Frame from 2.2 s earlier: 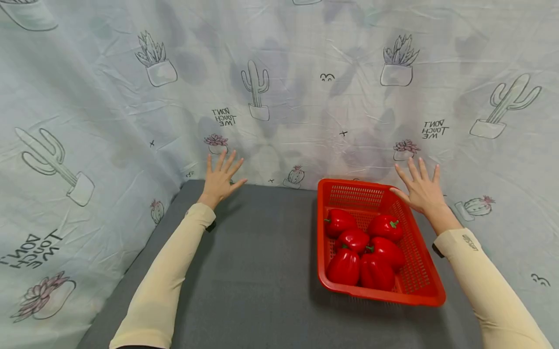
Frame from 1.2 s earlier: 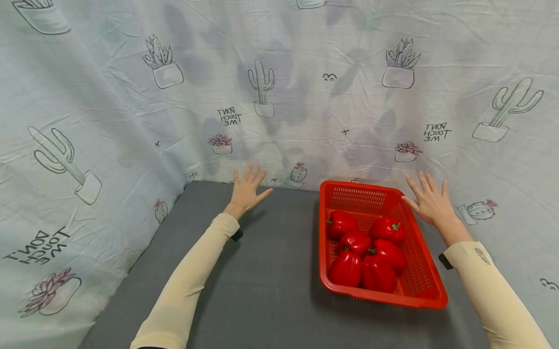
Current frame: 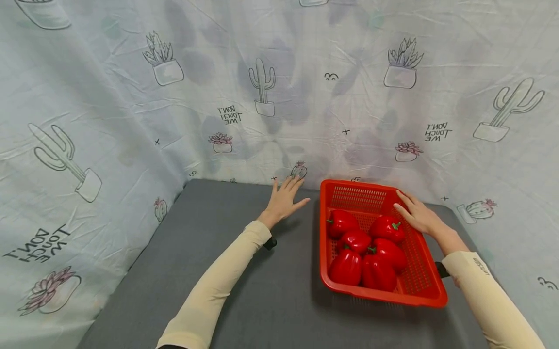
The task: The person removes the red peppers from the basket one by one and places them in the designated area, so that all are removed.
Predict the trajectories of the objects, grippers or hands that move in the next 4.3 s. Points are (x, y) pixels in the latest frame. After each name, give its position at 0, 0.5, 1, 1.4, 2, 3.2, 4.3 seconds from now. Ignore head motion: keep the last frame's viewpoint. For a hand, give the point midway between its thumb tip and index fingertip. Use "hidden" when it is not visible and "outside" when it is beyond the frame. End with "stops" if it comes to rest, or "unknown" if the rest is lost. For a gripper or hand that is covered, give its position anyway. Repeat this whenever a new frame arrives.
red bell pepper: (342, 224) (342, 224) (342, 224) (342, 224) (342, 224) (344, 219) (353, 210)
left hand: (304, 190) (321, 192) (342, 199) (352, 207) (352, 214) (348, 218) (354, 210)

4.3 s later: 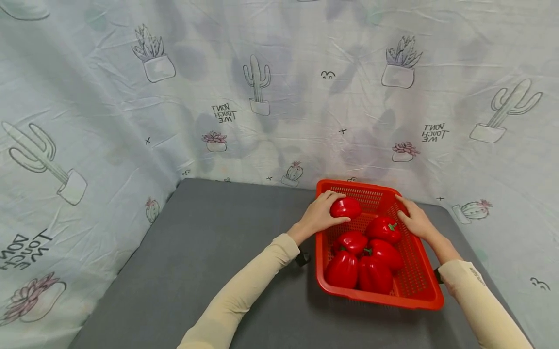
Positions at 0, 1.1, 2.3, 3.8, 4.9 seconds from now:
red bell pepper: (346, 208) (336, 202) (319, 195) (288, 205) (263, 207)
left hand: (346, 208) (336, 201) (318, 195) (286, 204) (261, 207)

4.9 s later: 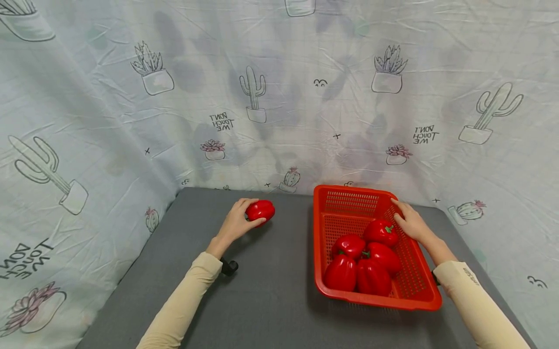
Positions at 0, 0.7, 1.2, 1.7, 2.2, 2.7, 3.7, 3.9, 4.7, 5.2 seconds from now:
red bell pepper: (260, 210) (243, 211) (238, 211) stops
left hand: (259, 211) (241, 211) (234, 210) (233, 208) (232, 207) (231, 207) (248, 198) (255, 197) (281, 196) (300, 199)

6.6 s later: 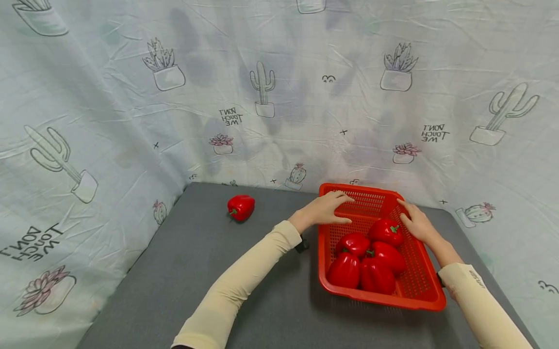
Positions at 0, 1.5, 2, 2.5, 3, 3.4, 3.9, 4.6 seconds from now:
red bell pepper: (354, 244) (356, 243) (356, 243) (357, 241) (358, 235) (358, 231) (357, 227) (350, 216)
left hand: (351, 213) (364, 245) (362, 249) (362, 244) (363, 237) (363, 233) (361, 228) (354, 217)

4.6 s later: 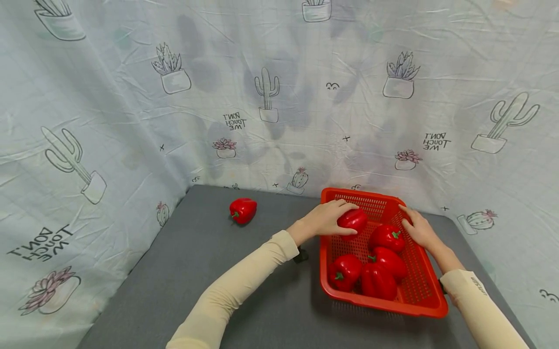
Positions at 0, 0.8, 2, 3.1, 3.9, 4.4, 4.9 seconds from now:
red bell pepper: (352, 221) (339, 210) (310, 213) (281, 217) (272, 219) stops
left hand: (356, 222) (341, 209) (308, 209) (282, 213) (272, 214) stops

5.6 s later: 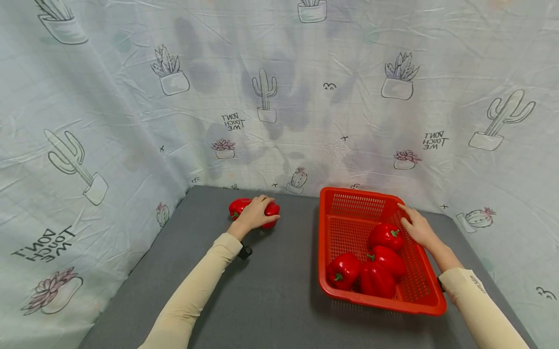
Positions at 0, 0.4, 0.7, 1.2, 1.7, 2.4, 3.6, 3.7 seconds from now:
left hand: (274, 209) (279, 207) (285, 205) (299, 201) (311, 200) (331, 203) (361, 209) (363, 209)

